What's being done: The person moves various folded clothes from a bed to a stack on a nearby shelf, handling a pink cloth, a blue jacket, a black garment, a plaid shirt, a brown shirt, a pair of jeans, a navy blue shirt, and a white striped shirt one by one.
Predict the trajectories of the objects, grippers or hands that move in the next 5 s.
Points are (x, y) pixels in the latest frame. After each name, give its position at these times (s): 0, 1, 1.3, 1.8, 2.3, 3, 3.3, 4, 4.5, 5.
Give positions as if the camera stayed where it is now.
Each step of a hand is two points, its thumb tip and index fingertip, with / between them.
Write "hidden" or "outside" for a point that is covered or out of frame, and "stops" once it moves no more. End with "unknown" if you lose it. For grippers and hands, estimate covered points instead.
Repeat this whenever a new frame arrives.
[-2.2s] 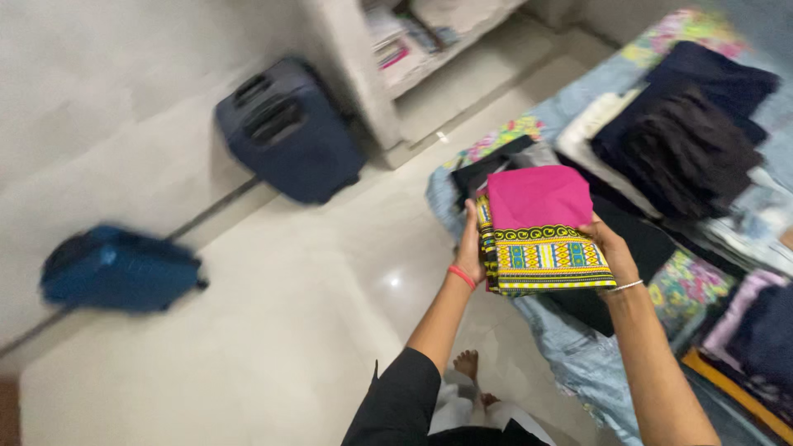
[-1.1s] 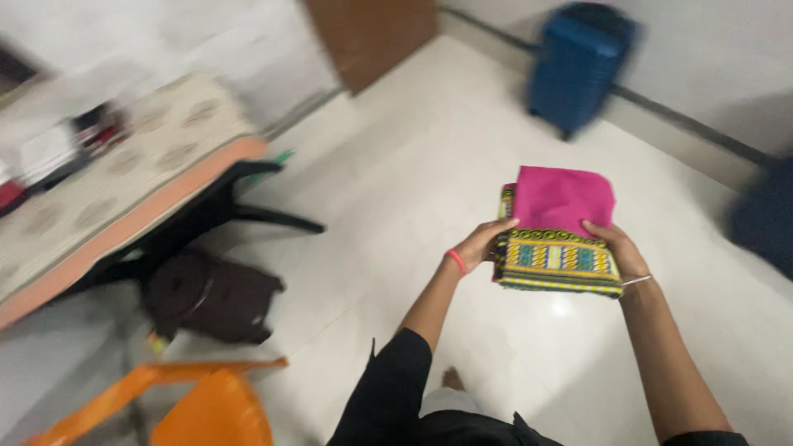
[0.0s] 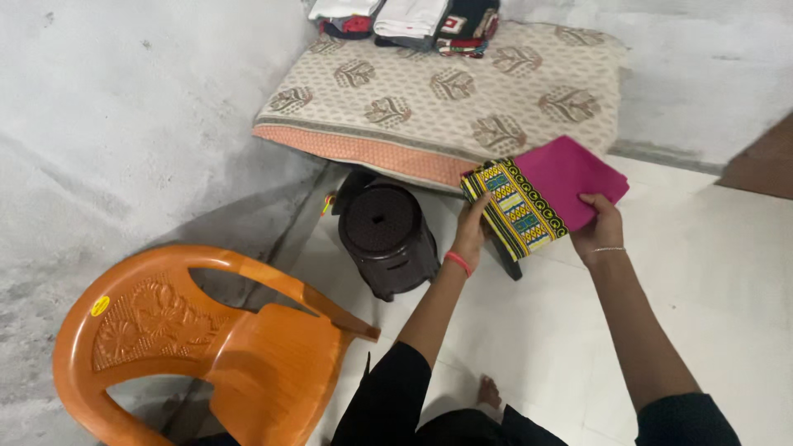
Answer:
pink cloth with yellow patterned border: (543, 196) (493, 16) (473, 17) (474, 12) (473, 3) (474, 9) (474, 9) hidden hidden hidden
left hand: (488, 197)/(490, 191) (463, 38)/(454, 30) (448, 39)/(432, 36) (447, 38)/(438, 26) (479, 42)/(461, 26) (451, 59)/(440, 27) (437, 85)/(423, 48) (382, 235)/(346, 209) (326, 309)/(278, 298) (281, 395)/(224, 402)
right hand: (585, 194)/(580, 181) outside/(514, 4) (487, 11)/(490, 10) (489, 20)/outside (473, 25)/(470, 9) (454, 56)/(445, 20) (441, 82)/(427, 40) (387, 233)/(349, 198) (330, 309)/(275, 286) (285, 391)/(219, 393)

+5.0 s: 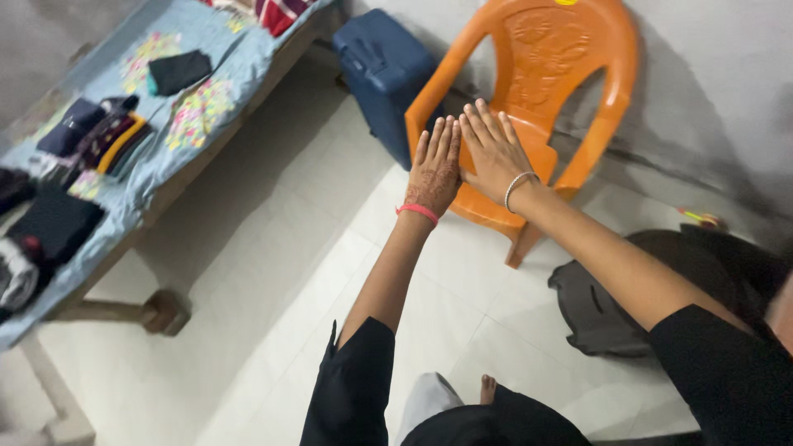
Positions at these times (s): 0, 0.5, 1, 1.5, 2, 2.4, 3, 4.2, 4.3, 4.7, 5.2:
clothes stack topped by navy zip jacket: (97, 136) (97, 136) (97, 136) (97, 136) (97, 136) (97, 136) (97, 136) (127, 149) (130, 151) stops
left hand: (458, 168)/(456, 120) (344, 147)/(328, 109) (243, 125)/(220, 89) (195, 106)/(164, 73) (156, 97)/(125, 67) (124, 127)/(91, 115) (74, 182)/(82, 187) (100, 169)/(125, 179) (103, 171)/(126, 181) (107, 173)/(130, 183) (113, 182)/(138, 196)
right hand: (460, 171)/(463, 115) (342, 149)/(330, 101) (240, 124)/(222, 80) (188, 104)/(165, 66) (146, 86)/(121, 57) (137, 98)/(132, 77) (144, 102)/(157, 110) (153, 130)/(171, 142) (157, 131)/(177, 141) (154, 131)/(173, 141) (145, 132)/(166, 143)

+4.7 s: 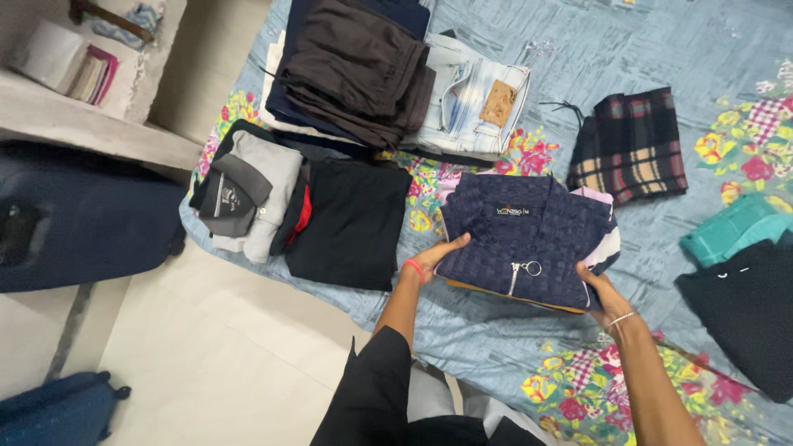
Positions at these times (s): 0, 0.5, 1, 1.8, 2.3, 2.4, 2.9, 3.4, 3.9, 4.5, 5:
clothes stack topped by navy zip jacket: (525, 239) (516, 243) (480, 234) (139, 406) outside outside outside outside outside outside outside
left hand: (466, 238)/(470, 235) (456, 242)/(452, 246) (419, 250)/(425, 239) outside/(143, 435) outside outside outside outside outside outside outside
right hand: (581, 266)/(573, 264) (571, 266)/(563, 265) (546, 242)/(537, 232) (203, 324)/(230, 308) outside outside outside outside outside outside outside

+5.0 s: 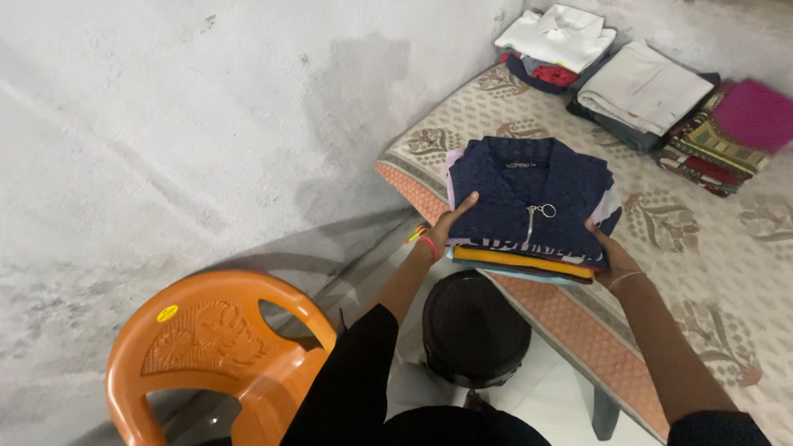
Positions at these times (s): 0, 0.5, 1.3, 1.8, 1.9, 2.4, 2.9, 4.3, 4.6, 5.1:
clothes stack topped by navy zip jacket: (530, 207) (548, 150) (587, 19) (583, 44) (586, 40) (577, 8) (581, 19) (576, 34) (573, 23) (570, 12)
left hand: (473, 198)/(482, 208) (489, 124)/(497, 136) outside outside/(548, 15) outside/(543, 15) outside outside outside (562, 5)/outside (587, 20)/outside
right hand: (591, 222)/(578, 230) (598, 157)/(590, 173) (612, 9)/(607, 35) (607, 26)/(599, 49) (610, 25)/(608, 52) outside (592, 4)/(601, 12) outside outside (585, 30)/outside

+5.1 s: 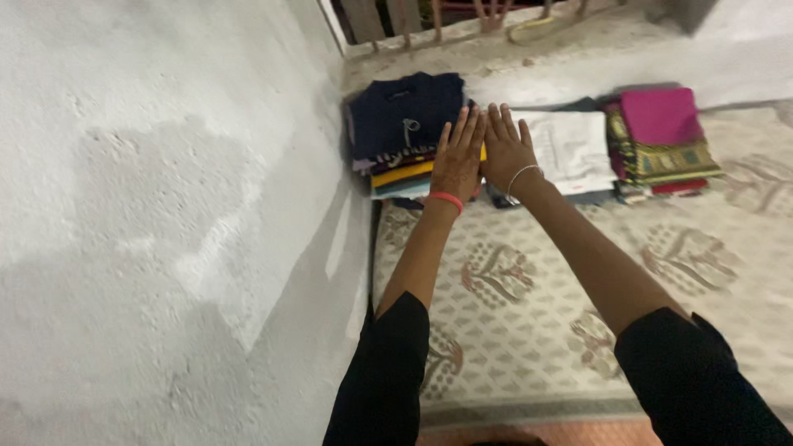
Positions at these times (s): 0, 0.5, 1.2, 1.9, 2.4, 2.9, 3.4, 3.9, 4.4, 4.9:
left hand: (477, 155)/(481, 111) (606, 218)/(627, 164) outside outside outside unknown
right hand: (478, 161)/(486, 110) (604, 210)/(636, 153) outside outside outside unknown

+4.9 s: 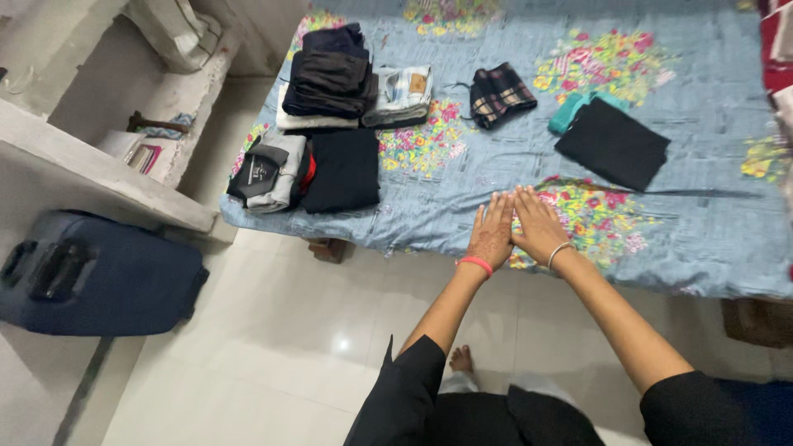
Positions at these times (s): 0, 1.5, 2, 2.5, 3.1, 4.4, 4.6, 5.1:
folded black garment: (342, 170) (345, 167) (325, 153) (303, 186) (257, 356) outside hidden hidden
left hand: (507, 235)/(509, 195) (357, 200)/(357, 211) (325, 154)/(327, 154) (296, 230)/(291, 230) (274, 427)/(272, 416) outside outside unknown
right hand: (508, 235)/(514, 193) (397, 181)/(395, 178) (358, 168)/(347, 174) (343, 136)/(316, 153) (248, 284)/(235, 315) outside outside unknown

